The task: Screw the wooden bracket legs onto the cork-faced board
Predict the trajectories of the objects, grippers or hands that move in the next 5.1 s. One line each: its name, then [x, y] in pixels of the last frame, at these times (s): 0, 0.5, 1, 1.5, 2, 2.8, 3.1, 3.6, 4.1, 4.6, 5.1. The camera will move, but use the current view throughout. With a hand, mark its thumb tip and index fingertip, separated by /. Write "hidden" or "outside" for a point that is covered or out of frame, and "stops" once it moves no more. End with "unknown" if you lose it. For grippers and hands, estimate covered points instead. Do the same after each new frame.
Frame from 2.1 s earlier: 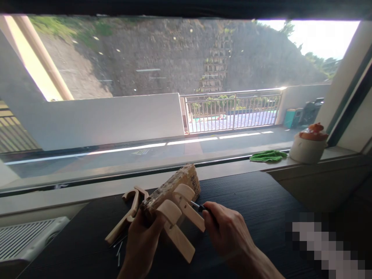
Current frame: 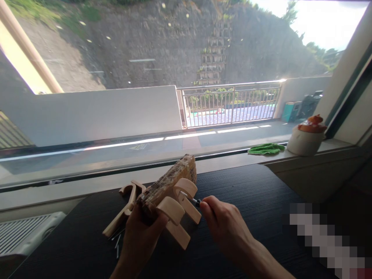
cork-faced board with wooden bracket legs: [170, 192] [172, 193] [173, 193] [173, 194] [174, 193] [174, 194] [174, 194] [175, 195] [174, 195] [192, 207] [194, 211]
black-handled screwdriver: [198, 202] [202, 201] [202, 202] [202, 205] [203, 202] [202, 202] [205, 202] [205, 206] [204, 205] [208, 207] [206, 208]
left hand: [166, 210]/[157, 195] [166, 210]/[159, 198] [169, 209]/[163, 198] [169, 210]/[161, 199] [170, 210]/[161, 200] [170, 212]/[162, 201] [170, 211]/[162, 199] [172, 211]/[164, 200] [168, 208]/[161, 197] [187, 216]/[182, 200] [187, 214]/[183, 201]
right hand: [204, 207]/[203, 211] [206, 206]/[203, 201] [205, 209]/[204, 204] [203, 211]/[204, 202] [206, 204]/[205, 210] [206, 204]/[204, 207] [207, 209]/[206, 204] [204, 210]/[205, 205] [210, 202]/[212, 217] [200, 215]/[206, 207] [202, 214]/[207, 212]

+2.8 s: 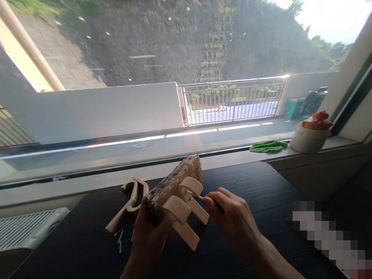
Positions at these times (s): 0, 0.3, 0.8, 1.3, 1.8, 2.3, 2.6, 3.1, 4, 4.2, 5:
cork-faced board with wooden bracket legs: [176, 191] [176, 191] [177, 192] [176, 192] [194, 204] [196, 208] [198, 219] [203, 230] [171, 197] [175, 197] [175, 193]
black-handled screwdriver: [204, 199] [206, 199] [207, 203] [205, 202] [209, 204] [208, 205] [218, 198] [216, 197] [206, 198] [206, 202] [204, 200]
left hand: [172, 209]/[163, 197] [171, 207]/[164, 196] [174, 208]/[166, 197] [170, 205]/[162, 194] [189, 213]/[183, 197] [189, 211]/[184, 198] [188, 211]/[191, 202] [192, 211]/[198, 207] [159, 201]/[155, 188] [162, 202]/[158, 187] [168, 208]/[161, 194]
right hand: [207, 201]/[206, 204] [208, 206]/[207, 201] [206, 207]/[207, 202] [212, 200]/[214, 214] [201, 212]/[208, 204] [204, 211]/[209, 209] [212, 204]/[207, 185] [216, 200]/[208, 190] [212, 206]/[202, 195] [209, 210]/[201, 198] [209, 207]/[201, 197]

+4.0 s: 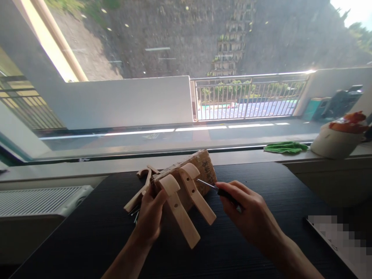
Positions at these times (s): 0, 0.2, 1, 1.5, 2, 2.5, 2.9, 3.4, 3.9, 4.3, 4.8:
left hand: [174, 189]/[169, 176] [176, 190]/[172, 176] [181, 196]/[175, 183] [184, 198]/[178, 189] [183, 200]/[177, 189] [182, 198]/[176, 190] [183, 199]/[177, 191] [183, 199]/[177, 190] [183, 199]/[177, 192] [182, 199]/[178, 190] [184, 198]/[180, 189]
right hand: [226, 200]/[216, 187] [223, 204]/[215, 191] [223, 200]/[214, 189] [225, 200]/[221, 191] [222, 198]/[217, 191] stops

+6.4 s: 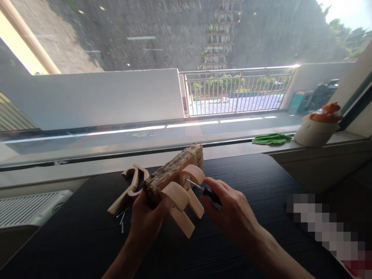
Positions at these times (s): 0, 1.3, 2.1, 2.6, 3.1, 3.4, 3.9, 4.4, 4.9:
right hand: [207, 197]/[202, 185] [208, 198]/[204, 187] [210, 196]/[205, 187] [206, 196]/[203, 185] [207, 194]/[204, 195] [208, 198]/[205, 186] [209, 192]/[205, 194] [211, 190]/[206, 186] [210, 195]/[206, 188]

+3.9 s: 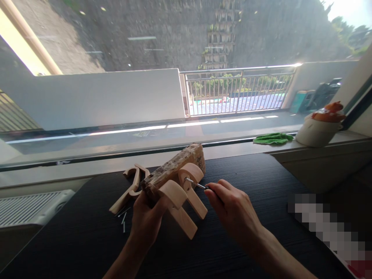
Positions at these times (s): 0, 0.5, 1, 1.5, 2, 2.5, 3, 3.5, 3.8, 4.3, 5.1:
right hand: [211, 192]/[206, 194] [213, 190]/[208, 186] [212, 196]/[207, 188] [209, 196]/[207, 189] [211, 192]/[207, 193] [213, 193]/[207, 186] [210, 198]/[206, 186] [209, 195]/[205, 187] [211, 197]/[208, 188] [209, 194]/[207, 193] [211, 195]/[208, 184]

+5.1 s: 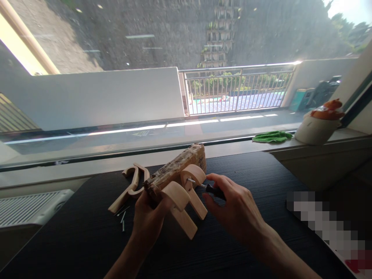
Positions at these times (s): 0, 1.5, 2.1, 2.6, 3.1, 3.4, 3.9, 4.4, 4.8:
right hand: [209, 193]/[206, 182] [211, 194]/[207, 185] [208, 197]/[206, 183] [208, 193]/[204, 185] [211, 190]/[207, 186] [207, 194]/[205, 189] [209, 192]/[204, 186] stops

